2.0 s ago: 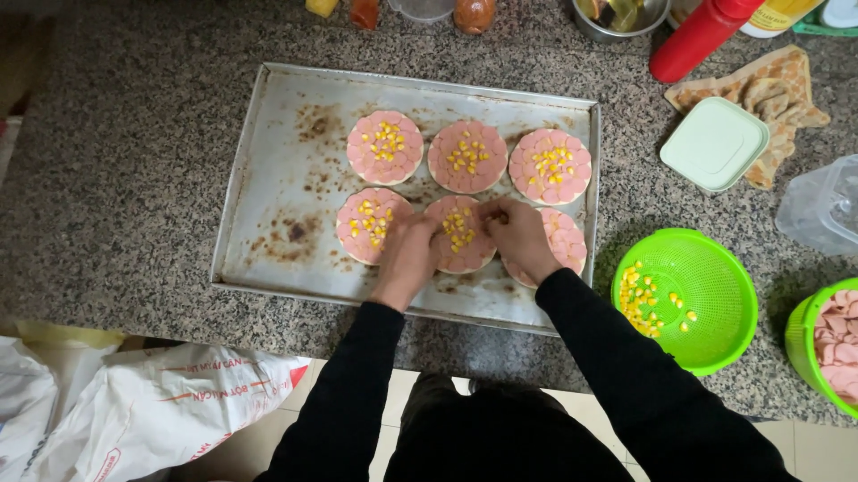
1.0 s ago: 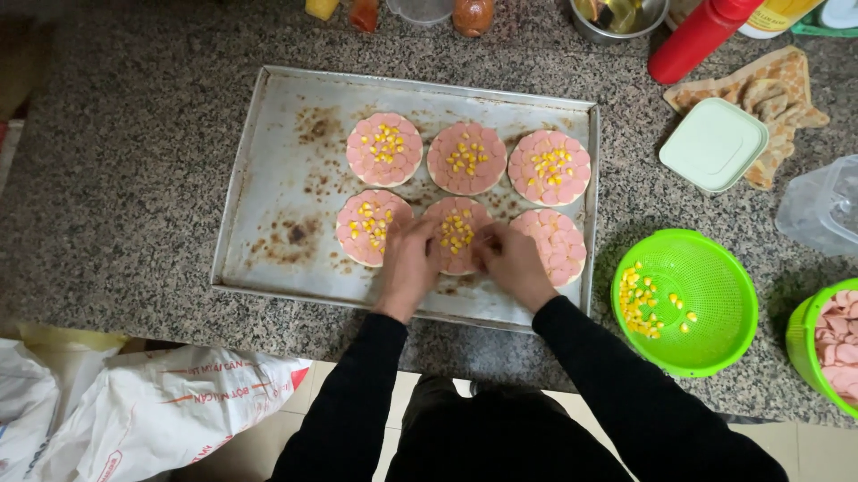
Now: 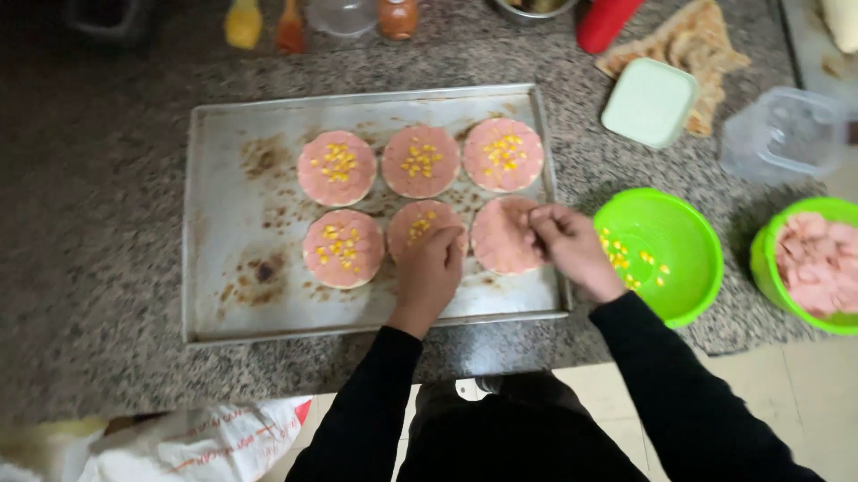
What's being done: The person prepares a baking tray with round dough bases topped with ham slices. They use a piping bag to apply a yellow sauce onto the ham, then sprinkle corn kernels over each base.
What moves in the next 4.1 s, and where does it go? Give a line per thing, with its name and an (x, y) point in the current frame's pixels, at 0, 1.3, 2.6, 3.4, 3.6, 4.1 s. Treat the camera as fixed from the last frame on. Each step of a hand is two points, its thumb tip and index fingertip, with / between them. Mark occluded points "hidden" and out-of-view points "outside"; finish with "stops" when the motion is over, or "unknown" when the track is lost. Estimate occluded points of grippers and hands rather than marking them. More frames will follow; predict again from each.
handful of yellow corn kernels: hidden hidden (605, 235) (518, 235) stops
left hand: (459, 244)/(465, 232) (594, 259)/(578, 221) (610, 235)/(607, 207) (517, 235)/(517, 228) (512, 228)/(514, 223) (506, 224)/(508, 217)
right hand: (537, 215)/(526, 221) (576, 258)/(583, 264) (578, 199)/(580, 220) (519, 230)/(516, 229) (518, 229)/(515, 219) (533, 227)/(519, 222)

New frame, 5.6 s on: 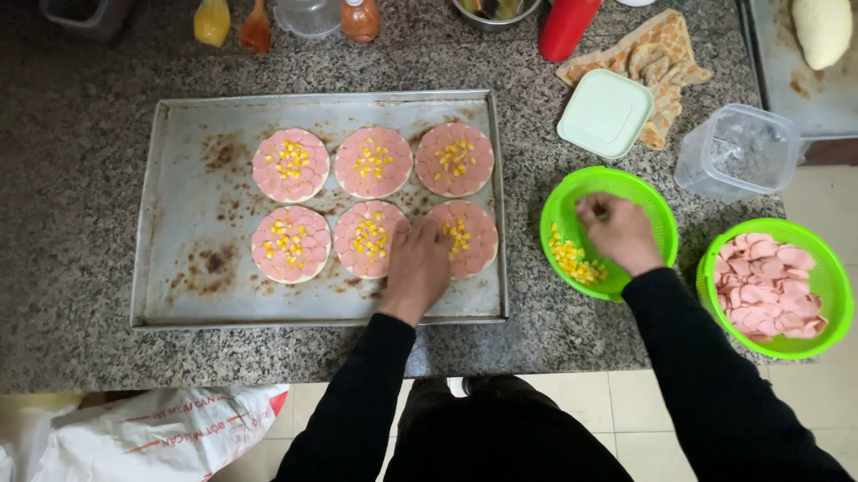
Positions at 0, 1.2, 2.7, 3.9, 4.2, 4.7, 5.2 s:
left hand: (447, 257)/(450, 246) (555, 243)/(552, 226) (435, 238)/(442, 229) (434, 238)/(440, 233) (437, 249)/(438, 246) (436, 255)/(439, 247) (453, 243)/(451, 241)
right hand: (574, 209)/(574, 209) (595, 200)/(579, 221) (477, 216)/(473, 215) (487, 235)/(475, 230) (477, 232)/(479, 231) (480, 233)/(475, 229) (498, 232)/(493, 234)

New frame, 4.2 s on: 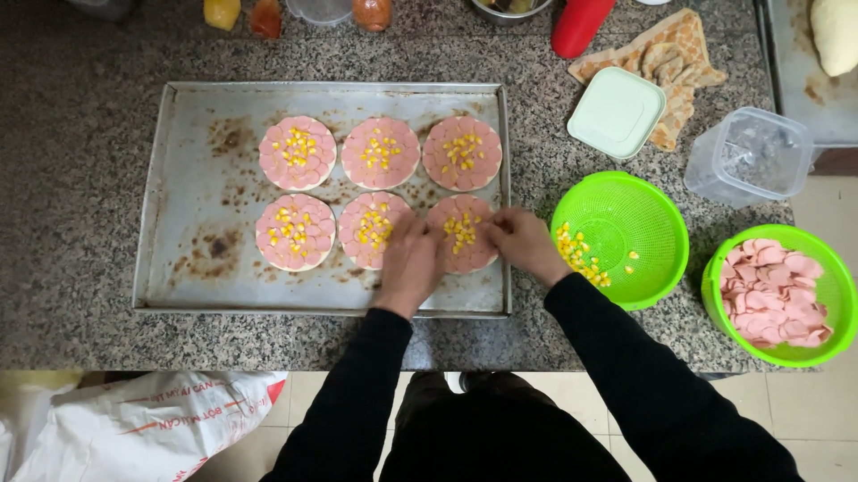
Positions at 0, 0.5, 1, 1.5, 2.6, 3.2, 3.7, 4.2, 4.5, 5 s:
left hand: (444, 241)/(446, 238) (443, 247)/(446, 239) (460, 235)/(458, 233) (487, 221)/(473, 229) (519, 291)/(521, 290) (487, 257)/(485, 253) (448, 253)/(446, 255) (469, 253)/(464, 253) (438, 241)/(441, 237) (456, 234)/(458, 228)
right hand: (485, 226)/(487, 225) (488, 227)/(483, 222) (507, 227)/(501, 228) (510, 248)/(499, 244) (551, 209)/(538, 199) (488, 248)/(481, 252) (495, 226)/(494, 222) (489, 227)/(485, 222) (493, 225)/(486, 220) (489, 235)/(479, 228)

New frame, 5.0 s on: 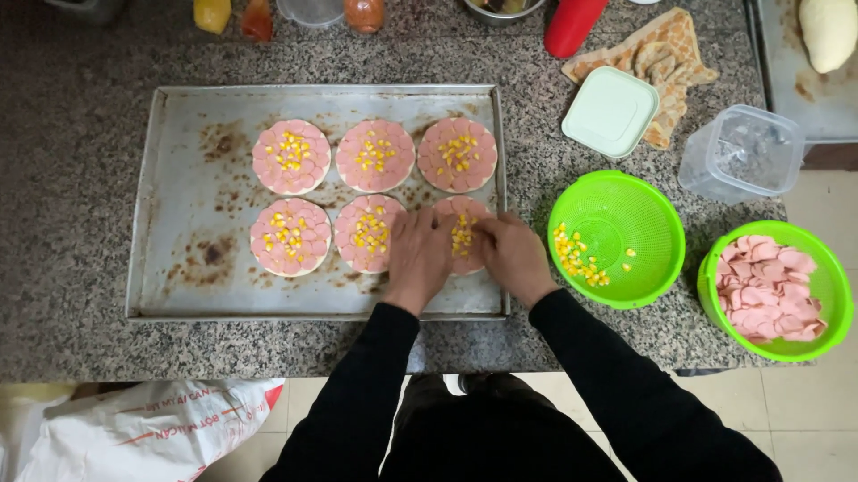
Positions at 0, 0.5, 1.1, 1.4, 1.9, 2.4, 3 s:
green colander with corn kernels: (617, 238) (617, 238) (617, 238) (617, 238) (617, 238) (639, 228) (583, 228)
left hand: (449, 236)/(452, 230) (440, 243)/(441, 226) (446, 248)/(448, 230) (456, 236)/(453, 234) (498, 235)/(480, 254) (549, 207)/(533, 188) (530, 246)/(517, 222)
right hand: (483, 237)/(473, 230) (480, 235)/(471, 229) (487, 238)/(475, 231) (514, 222)/(502, 218) (668, 298)/(668, 311) (657, 281)/(667, 264) (647, 261)/(637, 248)

